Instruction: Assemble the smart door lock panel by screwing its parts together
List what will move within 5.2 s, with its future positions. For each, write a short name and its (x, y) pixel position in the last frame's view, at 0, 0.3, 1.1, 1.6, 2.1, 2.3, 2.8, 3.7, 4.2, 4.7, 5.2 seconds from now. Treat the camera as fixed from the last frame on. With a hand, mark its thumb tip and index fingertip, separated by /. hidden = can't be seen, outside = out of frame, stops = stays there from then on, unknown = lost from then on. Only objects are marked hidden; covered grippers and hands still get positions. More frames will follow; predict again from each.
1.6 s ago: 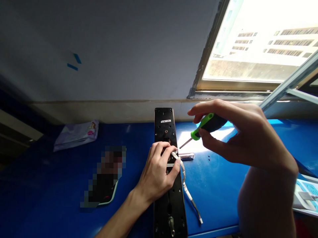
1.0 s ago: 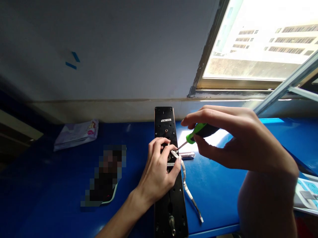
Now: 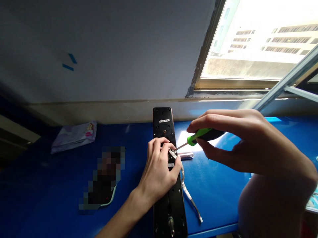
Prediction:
green and black screwdriver: (199, 137) (197, 137) (198, 137) (196, 137) (204, 136) (216, 137) (255, 127) (271, 129) (271, 130) (272, 133) (245, 133)
left hand: (176, 155)/(176, 151) (176, 155)/(176, 150) (175, 156)/(176, 151) (175, 156)/(175, 152) (177, 154)/(177, 145) (182, 150)/(184, 149) (195, 149)/(200, 153) (204, 153)/(210, 154) (204, 154)/(214, 154) (204, 154)/(215, 154) (173, 154)/(178, 145)
right hand: (199, 143)/(188, 136) (197, 141)/(186, 139) (200, 145)/(187, 139) (199, 145)/(186, 140) (209, 144)/(196, 136) (218, 141)/(205, 135) (251, 130)/(240, 118) (266, 130)/(250, 119) (263, 131)/(251, 119) (266, 136)/(252, 122) (237, 142)/(229, 118)

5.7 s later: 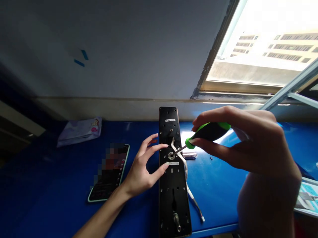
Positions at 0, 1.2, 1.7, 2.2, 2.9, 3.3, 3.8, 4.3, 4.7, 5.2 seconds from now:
green and black screwdriver: (201, 136) (176, 147) (177, 142) (178, 142) (176, 149) (182, 145) (183, 141) stops
left hand: (164, 163)/(166, 148) (170, 165)/(166, 145) (171, 163)/(167, 147) (172, 162)/(168, 147) (172, 163)/(167, 145) (170, 162)/(167, 146) (170, 161)/(167, 146) (172, 165)/(167, 145) (172, 164)/(168, 144) (155, 155)/(158, 159)
right hand: (194, 143)/(192, 134) (165, 146)/(153, 137) (166, 137)/(162, 134) (166, 138)/(162, 138) (159, 140)/(160, 139) (169, 140)/(168, 138) (175, 136)/(163, 128) (182, 137)/(162, 125) (174, 136)/(164, 130) (182, 137)/(166, 127)

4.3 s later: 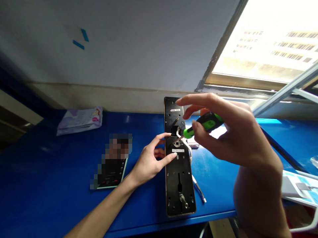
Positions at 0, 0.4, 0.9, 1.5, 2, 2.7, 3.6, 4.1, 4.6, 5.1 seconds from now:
left hand: (176, 154)/(171, 136) (176, 154)/(172, 135) (158, 145)/(162, 149) (163, 142)/(161, 134) (172, 148)/(165, 131) (173, 148)/(171, 137) stops
right hand: (194, 123)/(175, 109) (186, 122)/(176, 115) (193, 124)/(178, 113) (193, 125)/(174, 108) (192, 127)/(175, 109) (190, 122)/(176, 111) (188, 128)/(176, 111) (186, 129)/(180, 114) (181, 128)/(181, 121) (187, 125)/(178, 114)

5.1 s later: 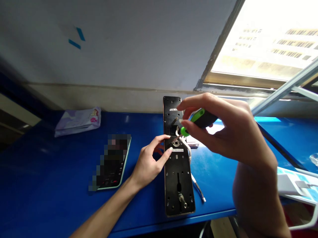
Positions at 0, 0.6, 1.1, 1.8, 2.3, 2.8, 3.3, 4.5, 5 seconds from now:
green and black screwdriver: (192, 125) (202, 120) (237, 125) (265, 122) (271, 122) (269, 123) (238, 124) (212, 138) (207, 133)
black door lock panel with white cable: (177, 153) (177, 153) (177, 153) (177, 153) (177, 153) (177, 153) (177, 153) (176, 153) (175, 144)
left hand: (171, 149)/(171, 138) (168, 146)/(170, 146) (205, 143)/(208, 145) (207, 145)/(210, 150) (206, 142)/(210, 148) (209, 137)/(212, 141) (173, 142)/(182, 137) (182, 159)/(182, 144) (181, 150)/(180, 135)
right hand: (184, 125)/(176, 114) (198, 124)/(185, 110) (232, 126)/(218, 111) (260, 121)/(251, 110) (265, 121)/(257, 110) (263, 121)/(255, 110) (228, 128)/(226, 117) (191, 132)/(211, 140) (186, 130)/(199, 134)

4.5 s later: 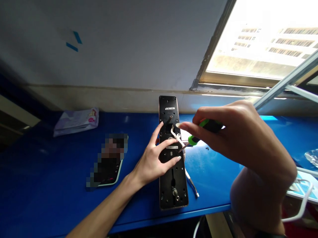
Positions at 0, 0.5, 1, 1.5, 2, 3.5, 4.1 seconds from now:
green and black screwdriver: (200, 134) (195, 130) (194, 128) (194, 124) stops
black door lock panel with white cable: (171, 151) (171, 143) (170, 139) (169, 139) stops
left hand: (177, 157)/(177, 142) (176, 148)/(175, 134) (174, 144)/(173, 130) (174, 148)/(172, 132) (173, 148)/(170, 131) (169, 145)/(168, 132) (169, 145)/(169, 134)
right hand: (179, 129)/(199, 137) (175, 127)/(189, 131) (178, 124)/(179, 127) (179, 119)/(182, 122) (180, 119)/(182, 119) (179, 122)/(178, 119) (183, 121)/(179, 120)

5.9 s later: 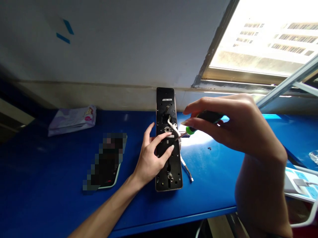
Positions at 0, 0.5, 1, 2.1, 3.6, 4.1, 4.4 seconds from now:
green and black screwdriver: (197, 125) (195, 126) (198, 122) (238, 120) (257, 128) stops
left hand: (170, 146)/(170, 135) (170, 146)/(170, 135) (170, 146)/(170, 135) (194, 143)/(197, 145) (206, 145)/(205, 148) (209, 145)/(205, 146) (204, 145)/(204, 146)
right hand: (182, 124)/(183, 119) (182, 124)/(185, 125) (186, 120)/(181, 114) (231, 117)/(218, 106) (250, 125)/(240, 117) stops

